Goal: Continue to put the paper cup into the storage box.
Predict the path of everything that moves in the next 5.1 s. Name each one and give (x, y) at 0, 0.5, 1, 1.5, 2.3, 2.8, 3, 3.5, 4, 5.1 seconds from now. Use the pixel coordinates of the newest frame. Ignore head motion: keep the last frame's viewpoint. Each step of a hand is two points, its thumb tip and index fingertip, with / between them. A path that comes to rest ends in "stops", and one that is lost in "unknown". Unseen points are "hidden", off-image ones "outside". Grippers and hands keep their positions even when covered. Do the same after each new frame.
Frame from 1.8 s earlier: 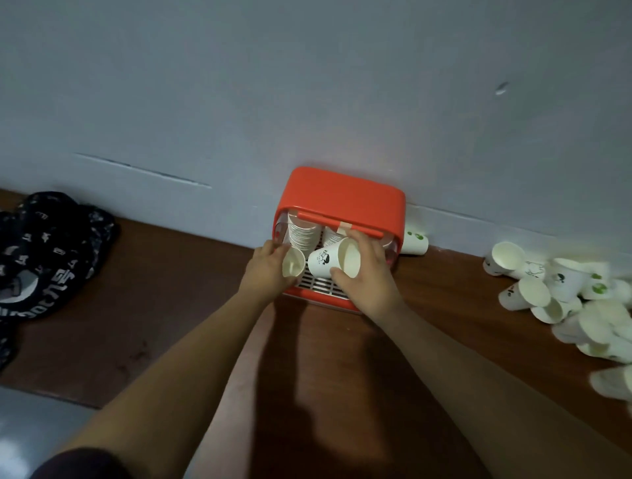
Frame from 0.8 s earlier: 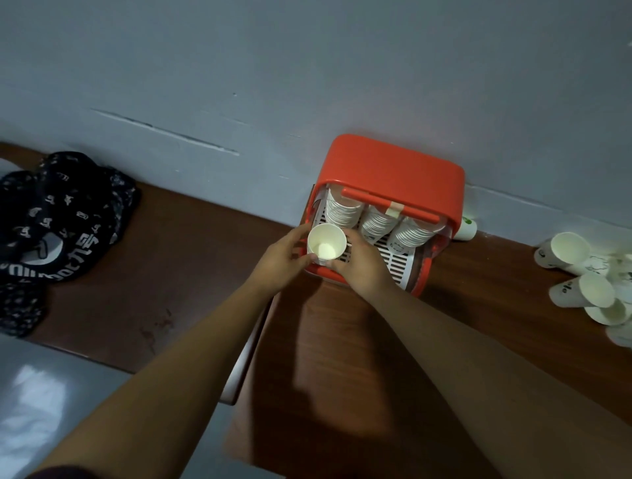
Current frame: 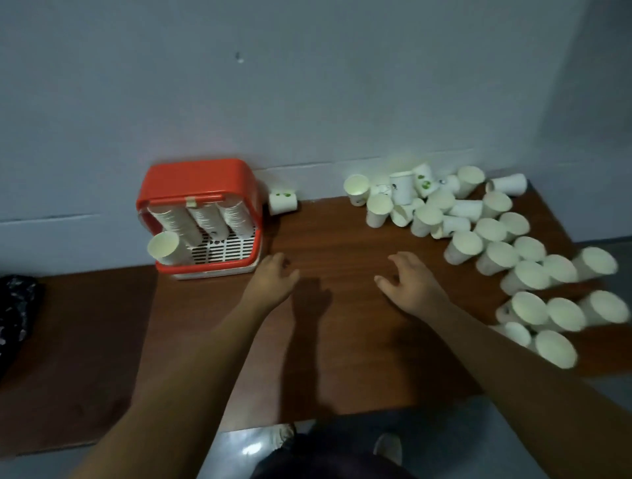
HELLO smiley paper cup: (512, 336) (512, 336) (519, 341) (494, 332) (331, 273) (185, 260) (127, 236) (146, 243) (141, 250) hidden
white paper cup: (553, 350) (553, 350) (555, 347) (538, 345) (367, 274) (219, 256) (189, 233) (171, 225) (148, 236) (158, 247)
left hand: (304, 276)/(297, 271) (513, 316)/(493, 295) (534, 354)/(515, 318) (494, 326)/(485, 304) (329, 294)/(325, 263) (181, 247)/(167, 243) (136, 237)/(117, 220) (158, 250)/(145, 239) (134, 252)/(136, 241) (212, 249)/(215, 249)
right hand: (385, 277)/(399, 256) (571, 345)/(592, 328) (542, 363)/(569, 339) (526, 358)/(554, 331) (364, 287)/(375, 255) (207, 263)/(221, 234) (178, 241)/(198, 214) (161, 231)/(182, 207) (142, 249)/(155, 222) (260, 243)/(269, 231)

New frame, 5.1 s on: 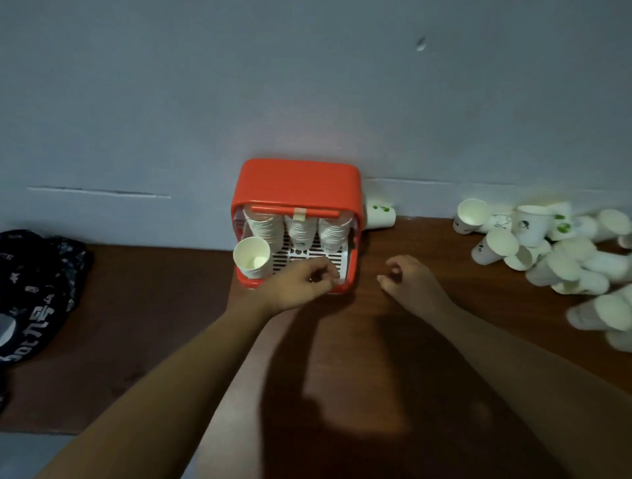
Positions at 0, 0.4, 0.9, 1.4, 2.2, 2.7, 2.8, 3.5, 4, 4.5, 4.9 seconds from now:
paper cup with green print: (379, 215) (379, 215) (383, 219) (415, 217) (220, 244) (249, 253) (252, 256) hidden hidden hidden hidden
paper cup with black print: (471, 215) (471, 215) (463, 215) (453, 231) (323, 252) (299, 245) (291, 241) (257, 257) stops
left hand: (332, 283)/(334, 284) (403, 231)/(395, 214) (374, 231)/(370, 209) (416, 236)/(403, 210) (246, 256)/(216, 226) (257, 275)/(242, 237) (261, 276)/(247, 237) (250, 271)/(245, 242) (240, 265)/(227, 246) (348, 306)/(332, 291) outside
right hand: (379, 278)/(385, 262) (476, 235)/(487, 222) (467, 230)/(467, 231) (458, 239)/(464, 235) (309, 257)/(321, 219) (286, 255)/(304, 218) (278, 253)/(298, 217) (255, 273)/(260, 238) (268, 274)/(274, 241) (471, 328)/(482, 299) outside

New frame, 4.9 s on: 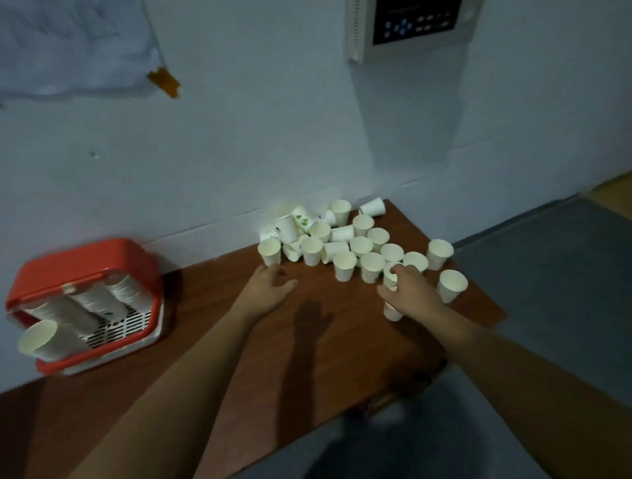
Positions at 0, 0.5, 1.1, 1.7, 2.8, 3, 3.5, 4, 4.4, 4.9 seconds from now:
white paper cup: (393, 310) (393, 310) (397, 301) (353, 278) outside outside (22, 339) (2, 348) hidden hidden
white paper cup: (421, 299) (421, 299) (416, 297) (398, 290) (86, 326) (68, 330) (43, 313) (15, 332) (23, 336) (26, 339)
left hand: (302, 279)/(293, 273) (410, 291)/(394, 277) (401, 313)/(391, 284) (361, 290)/(349, 265) outside outside (30, 352)/(17, 335) outside (0, 347)/(7, 330) (3, 347)/(7, 337)
right hand: (383, 286)/(394, 278) (448, 309)/(462, 289) (413, 310)/(420, 287) (392, 300)/(407, 277) (69, 347)/(86, 307) (53, 347)/(71, 310) (31, 325)/(47, 292) (6, 349)/(11, 315) (21, 352)/(27, 322) (21, 351)/(42, 323)

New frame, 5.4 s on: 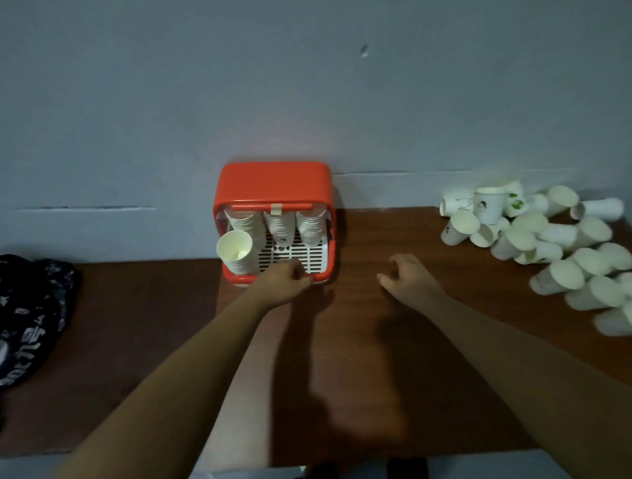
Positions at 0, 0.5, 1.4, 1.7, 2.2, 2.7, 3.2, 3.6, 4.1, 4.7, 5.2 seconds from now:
paper cup with small dark print: (460, 227) (460, 227) (449, 217) (378, 228) (279, 251) (282, 253) (283, 257) (283, 253) (283, 258) stops
paper cup with black print: (490, 203) (490, 203) (481, 205) (419, 228) (334, 249) (309, 253) (308, 260) stops
left hand: (316, 276)/(308, 275) (466, 223)/(445, 202) (452, 225)/(435, 203) (385, 237)/(368, 212) (290, 266)/(270, 240) (285, 268)/(276, 237) (288, 273)/(277, 240) (287, 264)/(274, 238) (423, 231)/(412, 224) (544, 253)/(531, 225) (529, 253)/(517, 228)
right hand: (384, 272)/(396, 255) (510, 235)/(521, 216) (484, 202)/(486, 206) (423, 229)/(425, 225) (335, 261)/(342, 226) (306, 269)/(312, 240) (307, 277)/(311, 245) (312, 270)/(318, 241) (485, 252)/(495, 236) (575, 288)/(585, 264) (563, 294)/(565, 269)

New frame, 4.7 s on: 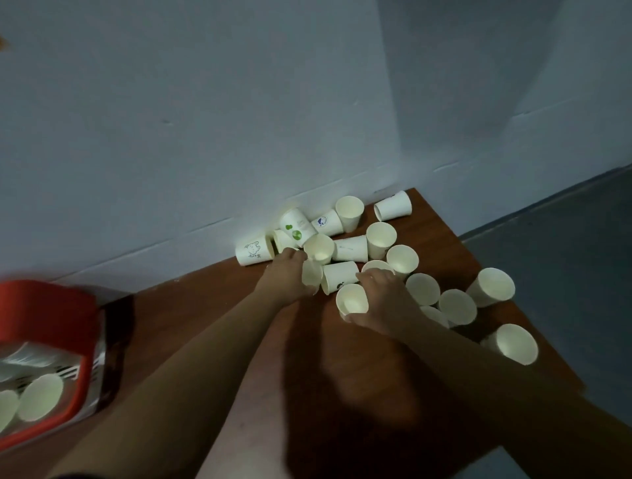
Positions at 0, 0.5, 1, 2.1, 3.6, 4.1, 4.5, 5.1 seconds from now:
white paper cup: (310, 276) (311, 279) (228, 288) outside outside stops
white paper cup: (352, 301) (348, 303) (279, 304) outside (34, 404) stops
white paper cup: (429, 324) (429, 324) (429, 324) (429, 324) (429, 324) (429, 324) (433, 327) (407, 318)
white paper cup: (512, 345) (512, 345) (512, 345) (512, 345) (512, 345) (512, 345) (505, 343) (472, 344)
left hand: (315, 290)/(304, 259) (318, 287)/(305, 260) (233, 300)/(214, 269) outside (386, 320)/(368, 301) (457, 338)/(436, 299) (443, 341)/(432, 303) (419, 340)/(396, 293)
right hand: (348, 323)/(364, 285) (354, 326)/(355, 293) (275, 319)/(284, 277) outside/(2, 378) (482, 325)/(492, 298) (512, 359)/(537, 314) (499, 360)/(517, 325) (465, 358)/(474, 317)

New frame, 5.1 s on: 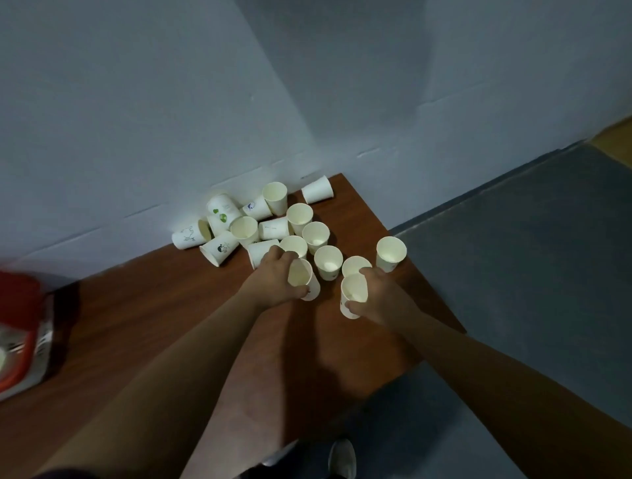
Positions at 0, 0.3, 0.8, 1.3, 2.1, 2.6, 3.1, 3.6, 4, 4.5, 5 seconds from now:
white paper cup: (303, 278) (189, 277) outside outside outside outside outside outside outside outside hidden
white paper cup: (354, 295) (257, 273) (43, 317) outside outside outside stops
paper cup with panda print: (219, 248) (219, 248) (219, 248) (219, 248) (219, 248) (219, 248) (219, 248) (225, 245) (225, 249) (128, 271) outside
white paper cup: (244, 231) (244, 231) (244, 231) (244, 231) (244, 231) (244, 231) (244, 231) (248, 231) (246, 234) (174, 251) outside
left hand: (305, 293)/(293, 258) (191, 290)/(172, 257) outside outside outside outside (147, 257)/(139, 246) (224, 254)/(207, 245) (220, 259)/(207, 247) (118, 276)/(98, 264) outside
right hand: (342, 304)/(354, 273) (239, 287)/(253, 254) outside/(17, 301) outside outside (47, 326)/(72, 297) (224, 244)/(236, 224) (241, 239)/(255, 216) (240, 244)/(248, 225) (157, 261)/(171, 232) outside

